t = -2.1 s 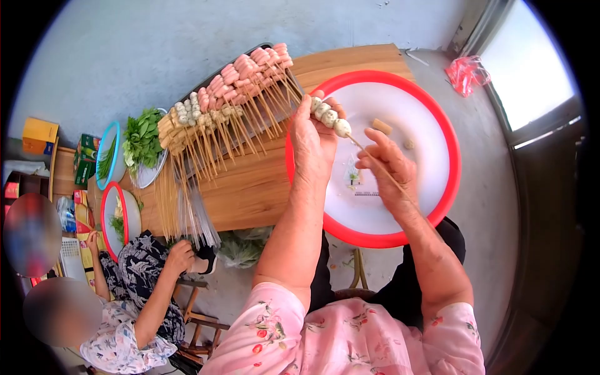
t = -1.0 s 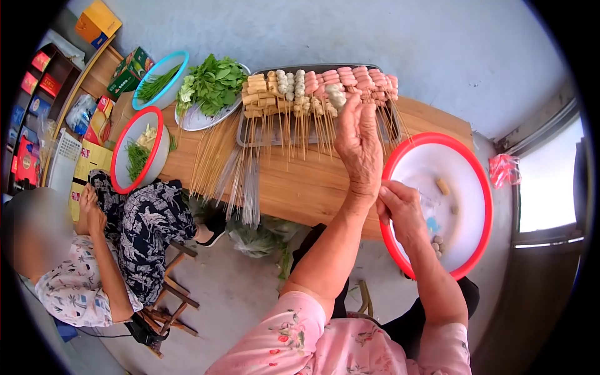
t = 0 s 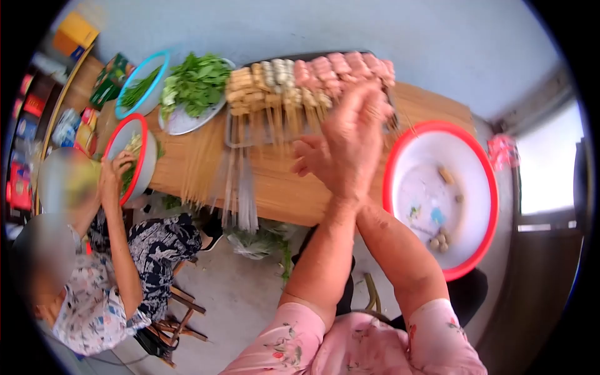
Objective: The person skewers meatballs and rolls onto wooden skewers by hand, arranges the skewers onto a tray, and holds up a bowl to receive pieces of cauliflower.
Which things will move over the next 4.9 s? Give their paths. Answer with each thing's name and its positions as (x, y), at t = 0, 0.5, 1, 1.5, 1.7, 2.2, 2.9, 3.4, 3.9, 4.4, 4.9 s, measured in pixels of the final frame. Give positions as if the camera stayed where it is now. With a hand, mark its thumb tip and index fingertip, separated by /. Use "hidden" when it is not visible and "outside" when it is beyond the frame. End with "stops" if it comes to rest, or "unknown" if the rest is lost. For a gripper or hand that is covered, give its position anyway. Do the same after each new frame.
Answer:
wooden skewer: hidden hidden hidden hidden (223, 196) (205, 218) (481, 230) (502, 238) (499, 240) (495, 239) (487, 248)
speckled white meatball: hidden hidden hidden hidden hidden hidden hidden hidden hidden (444, 260) (464, 195)
speckled white meatball: hidden hidden hidden hidden hidden hidden hidden hidden hidden (438, 259) (449, 207)
left hand: (380, 95)/(377, 88) (400, 109)/(401, 109) (267, 206)/(267, 205) (219, 221)/(219, 223) (220, 220)/(219, 219) (207, 245)/(208, 248) (427, 247)/(421, 247) (447, 235)/(446, 230) (444, 253)/(446, 242) (456, 258)/(446, 258) (464, 192)/(462, 196)
right hand: (301, 142)/(295, 148) (422, 198)/(414, 199) (424, 249)/(417, 245) (418, 250)/(411, 245) (417, 248)/(411, 244) (417, 251)/(409, 248) (505, 214)/(492, 204) (527, 224)/(522, 221) (522, 226)/(518, 223) (520, 223)/(515, 215) (510, 211)/(504, 201)

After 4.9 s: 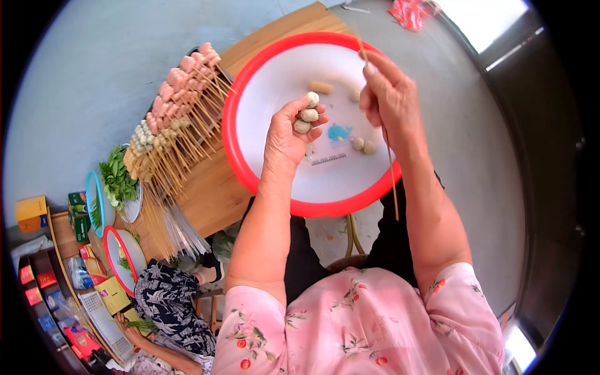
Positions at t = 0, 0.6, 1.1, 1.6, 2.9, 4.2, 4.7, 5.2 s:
wooden skewer: (384, 134) (312, 131) (312, 134) (311, 132) (311, 134) (305, 144) (307, 142) (311, 142)
speckled white meatball: (312, 98) (257, 86) (259, 85) (272, 84) (289, 112) (282, 119) (281, 111) (286, 111)
speckled white meatball: (308, 114) (259, 102) (263, 101) (275, 102) (261, 91) (260, 94) (273, 95) (281, 97)
speckled white meatball: (302, 127) (258, 116) (261, 114) (273, 115) (265, 120) hidden hidden hidden
left hand: (305, 98)/(313, 101) (248, 85)/(258, 84) (252, 84)/(259, 81) (267, 84)/(273, 82) (247, 85)/(261, 88) (248, 90)/(262, 91) (261, 92)/(273, 92) (268, 93)/(281, 93)
right hand: (372, 67)/(362, 61) (307, 131)/(300, 117) (305, 136)/(297, 122) (304, 129)/(298, 122) (306, 133)/(308, 142) (295, 135)/(295, 145) (296, 130)/(302, 144) (295, 121)/(300, 135)

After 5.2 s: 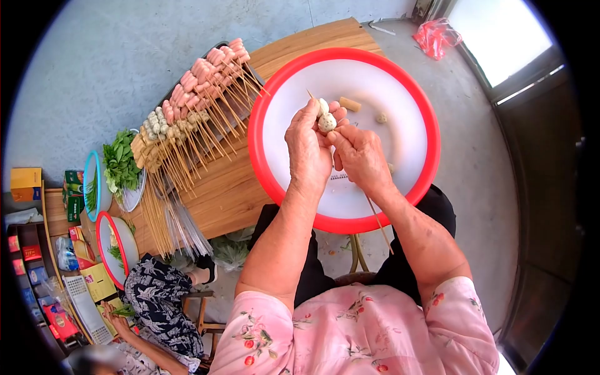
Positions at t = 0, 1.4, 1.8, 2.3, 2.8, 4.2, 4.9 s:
wooden skewer: (347, 157) (404, 158) (400, 153) (385, 151) (364, 159) (353, 157) (347, 160)
speckled white meatball: (326, 123) (387, 88) (380, 90) (361, 99) (340, 130) (332, 123) (324, 120)
speckled white meatball: (322, 108) (385, 74) (377, 74) (354, 84) (329, 114) (324, 108) (316, 105)
speckled white meatball: hidden (380, 177) (363, 148) (330, 101) (304, 93) (315, 95) (306, 90)
left hand: (310, 101)/(321, 103) (371, 177)/(379, 167) (375, 183)/(379, 182) (329, 98)/(328, 93) (295, 91)/(302, 91) (307, 94)/(313, 93) (300, 90)/(308, 88)
right hand: (334, 134)/(336, 148) (392, 99)/(379, 108) (385, 100)/(373, 108) (370, 115)/(359, 122) (353, 145)/(345, 153) (342, 140)/(338, 149) (338, 131)/(326, 144)

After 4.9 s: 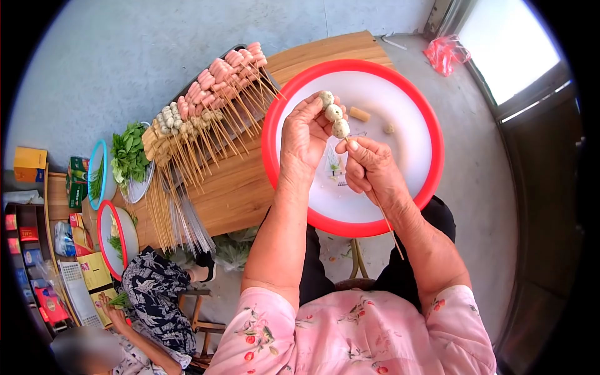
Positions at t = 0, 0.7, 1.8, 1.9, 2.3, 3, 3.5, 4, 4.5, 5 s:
wooden skewer: (361, 167) (371, 160) (179, 158) (173, 161) (178, 146) (173, 165) hidden hidden hidden hidden
speckled white meatball: (340, 128) (362, 111) (163, 123) (157, 133) (165, 125) hidden hidden hidden hidden hidden
speckled white meatball: (334, 113) (359, 96) (160, 115) (153, 126) (162, 117) hidden hidden hidden hidden hidden
speckled white meatball: (325, 98) (355, 84) (156, 109) (149, 119) (159, 111) hidden hidden hidden hidden hidden
left hand: (320, 98)/(327, 97) (325, 111)/(331, 117) (196, 174)/(203, 170) (184, 171)/(190, 168) (184, 150)/(187, 149) (202, 185)/(197, 179) (202, 253)/(205, 254) (181, 255)/(180, 254) (168, 241)/(169, 241) (167, 243)/(168, 243)
right hand: (352, 140)/(341, 151) (366, 123)/(352, 130) (379, 129)/(366, 131) (379, 128)/(365, 131) (376, 130)/(363, 132) (375, 134)/(364, 134) (379, 137)/(368, 134) (381, 138)/(371, 135) (372, 142)/(364, 141) (371, 143)/(361, 144)

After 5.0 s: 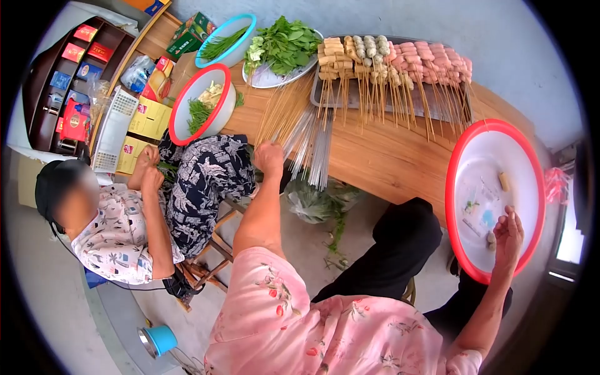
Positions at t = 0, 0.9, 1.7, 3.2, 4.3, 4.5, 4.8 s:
wooden skewer: (279, 114) (516, 189) (551, 248) (537, 229) (537, 189) (541, 187) (540, 179)
speckled white meatball: hidden (514, 211) (514, 211) (519, 190) (528, 180) (532, 176) (533, 172)
speckled white meatball: (491, 237) (491, 237) (491, 237) (517, 200) (517, 183) stops
speckled white meatball: (492, 247) (492, 247) (492, 247) (510, 204) (514, 188) stops
left hand: (272, 147)/(272, 146) (467, 212)/(462, 215) (513, 225)/(508, 221) (521, 196)/(519, 185) (527, 166)/(525, 167) (527, 165)/(526, 170) (532, 168)/(532, 170)
right hand: (514, 212)/(506, 207) (519, 214)/(510, 208) (557, 247)/(555, 240) (544, 225)/(540, 217) (529, 186)/(525, 178) (531, 184)/(529, 174) (529, 179)/(530, 169)

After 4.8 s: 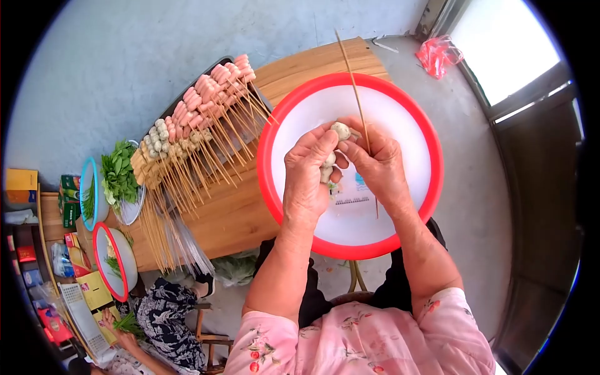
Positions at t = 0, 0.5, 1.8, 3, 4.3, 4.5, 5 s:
wooden skewer: (363, 122) (359, 134) (317, 178) (345, 170) (336, 181) stops
speckled white meatball: (339, 131) (306, 120) (259, 123) (318, 121) (302, 139) (301, 142) (299, 145)
speckled white meatball: (328, 158) (302, 146) (258, 144) (298, 135) (273, 122) stops
speckled white meatball: (324, 173) (309, 160) (261, 158) (302, 150) (277, 155) (276, 153) (272, 152)
left hand: (332, 132)/(340, 128) (299, 125)/(303, 108) (255, 123)/(258, 120) (292, 123)/(298, 114) (261, 122)/(273, 121) (259, 119)/(270, 118) (259, 119)/(265, 121)
right hand: (341, 143)/(341, 125) (358, 144)/(347, 141) (323, 190)/(314, 177) (342, 166)/(331, 156) (335, 179)/(325, 172) (334, 180)/(323, 173) (335, 184)/(324, 176)

